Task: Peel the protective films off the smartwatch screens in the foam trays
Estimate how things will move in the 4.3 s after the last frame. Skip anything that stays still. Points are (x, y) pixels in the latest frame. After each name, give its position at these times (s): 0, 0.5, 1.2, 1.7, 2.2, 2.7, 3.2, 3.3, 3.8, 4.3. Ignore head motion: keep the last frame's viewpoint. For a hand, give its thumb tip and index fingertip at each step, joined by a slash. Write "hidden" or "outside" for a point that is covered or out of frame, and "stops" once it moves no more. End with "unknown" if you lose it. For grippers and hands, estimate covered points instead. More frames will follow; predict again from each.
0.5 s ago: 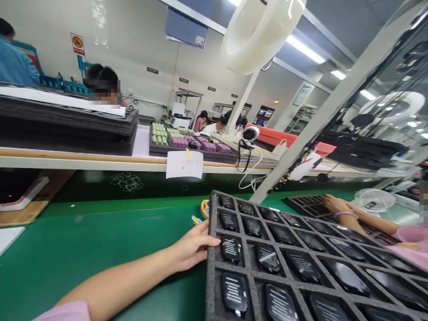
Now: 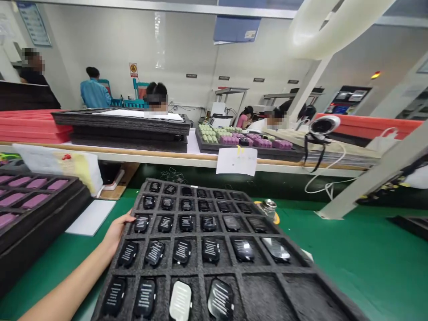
black foam tray of smartwatches: (204, 250) (167, 249) (168, 238) (182, 224) stops
orange plastic pry stick: (287, 285) (287, 285) (299, 267) (234, 199) (233, 193) (229, 193) (229, 193) (237, 194) (238, 205) (236, 206)
left hand: (139, 221)/(144, 205) (123, 215)/(123, 207) (120, 215)/(118, 206) (195, 213)/(199, 208) (214, 209)/(215, 202) (214, 207)/(214, 196) (217, 209)/(217, 202) (222, 218)/(221, 213) (219, 225)/(220, 216) (219, 227)/(218, 211)

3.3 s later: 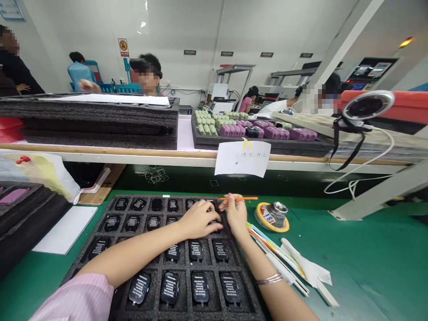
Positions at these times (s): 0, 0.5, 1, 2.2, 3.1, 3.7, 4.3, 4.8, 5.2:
orange plastic pry stick: (239, 198) (240, 215) (237, 216) (260, 239) (259, 258) (299, 276) (270, 283) (267, 284) (260, 265)
left hand: (220, 225)/(219, 219) (216, 234)/(218, 223) (216, 236)/(216, 217) (222, 264)/(224, 248) (220, 258)/(227, 235) outside/(239, 292) (230, 305)/(237, 292) (223, 284)/(232, 265) (196, 215)/(196, 206)
right hand: (226, 191)/(222, 194) (224, 209)/(221, 213) (222, 212)/(219, 216) (242, 231)/(237, 239) (234, 246)/(233, 253) (269, 258)/(262, 267) (245, 273)/(243, 288) (245, 273)/(245, 291) (242, 259)/(245, 276)

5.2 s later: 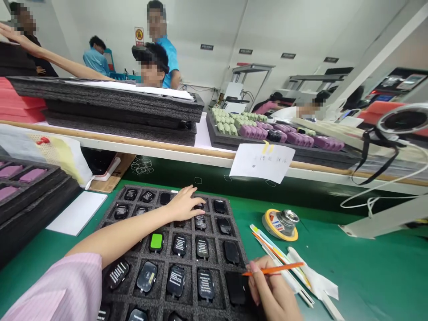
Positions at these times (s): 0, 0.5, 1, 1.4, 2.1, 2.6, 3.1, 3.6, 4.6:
orange plastic pry stick: (273, 269) (219, 193) (220, 194) (219, 194) (218, 192) (225, 209) (223, 212) (235, 212) (232, 239)
left hand: (203, 213)/(204, 203) (201, 212)/(203, 202) (200, 210)/(203, 200) (200, 210)/(202, 201) (208, 226)/(206, 220) (202, 232)/(205, 221) (202, 231)/(202, 214) (210, 253)/(210, 237) (215, 283)/(212, 263)
right hand: (252, 260)/(252, 277) (207, 187)/(205, 189) (206, 191)/(204, 193) (206, 190)/(204, 193) (208, 189)/(206, 191) (210, 204)/(207, 210) (207, 208)/(206, 215) (215, 207)/(213, 213) (213, 235)/(214, 242)

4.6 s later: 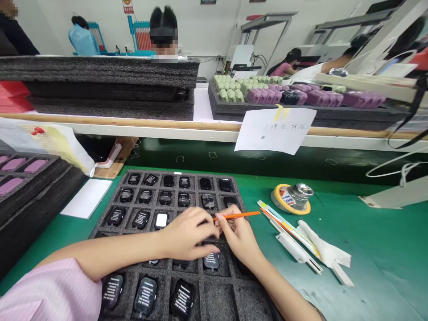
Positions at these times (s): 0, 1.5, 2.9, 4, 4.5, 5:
orange plastic pry stick: (237, 216) (228, 210) (209, 171) (204, 186) (207, 207) (207, 209)
left hand: (219, 256)/(216, 238) (193, 194)/(191, 184) (192, 213)/(190, 201) (197, 238)/(192, 223) (187, 239)/(187, 223) (189, 240)/(185, 216)
right hand: (216, 213)/(218, 220) (209, 210)/(211, 216) (193, 171)/(192, 173) (190, 186)/(190, 190) (192, 208)/(196, 213) (191, 211)/(195, 216)

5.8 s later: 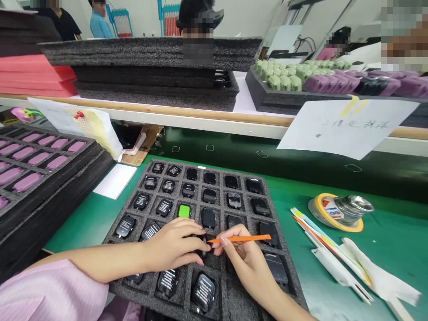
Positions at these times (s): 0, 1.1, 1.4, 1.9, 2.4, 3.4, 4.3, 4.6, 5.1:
orange plastic pry stick: (239, 239) (248, 289) (247, 294) (247, 291) (218, 172) (208, 167) (212, 175) (208, 181) (208, 181)
left hand: (205, 267)/(208, 249) (207, 319)/(205, 291) (206, 320)/(204, 282) (202, 223)/(198, 212) (193, 182)/(194, 176) (192, 182)/(191, 169) (189, 200)/(191, 192) (189, 200)/(190, 191) (188, 201)/(187, 184)
right hand: (222, 236)/(220, 242) (227, 283)/(222, 290) (224, 286)/(221, 293) (226, 282)/(223, 292) (201, 170)/(202, 173) (195, 163)/(194, 166) (198, 171)/(197, 175) (193, 179)/(193, 183) (193, 180)/(192, 184)

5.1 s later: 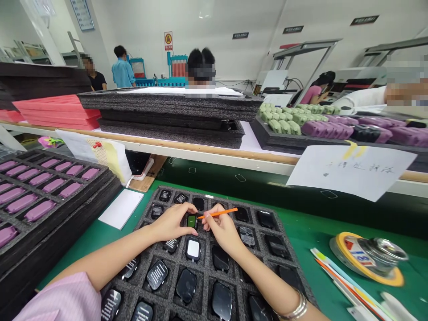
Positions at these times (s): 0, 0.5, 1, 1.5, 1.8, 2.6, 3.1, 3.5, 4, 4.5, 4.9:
orange plastic pry stick: (218, 213) (216, 212) (226, 200) (235, 214) (236, 224) (231, 227) (246, 240) (237, 261) (237, 261) (244, 310) (246, 312)
left hand: (198, 235)/(196, 215) (198, 238)/(196, 213) (213, 225)/(208, 206) (215, 255)/(213, 239) (208, 250)/(207, 234) (210, 251)/(208, 224) (208, 294)/(210, 268) (207, 288)/(206, 261) outside/(210, 313) outside/(206, 315) outside/(189, 306)
right hand: (202, 211)/(202, 215) (202, 211)/(201, 216) (212, 199)/(212, 206) (219, 208)/(218, 213) (218, 218)/(218, 224) (214, 223)/(216, 228) (222, 236)/(224, 240) (217, 255)/(220, 264) (217, 256)/(219, 264) (217, 300)/(219, 317) (219, 303)/(222, 319)

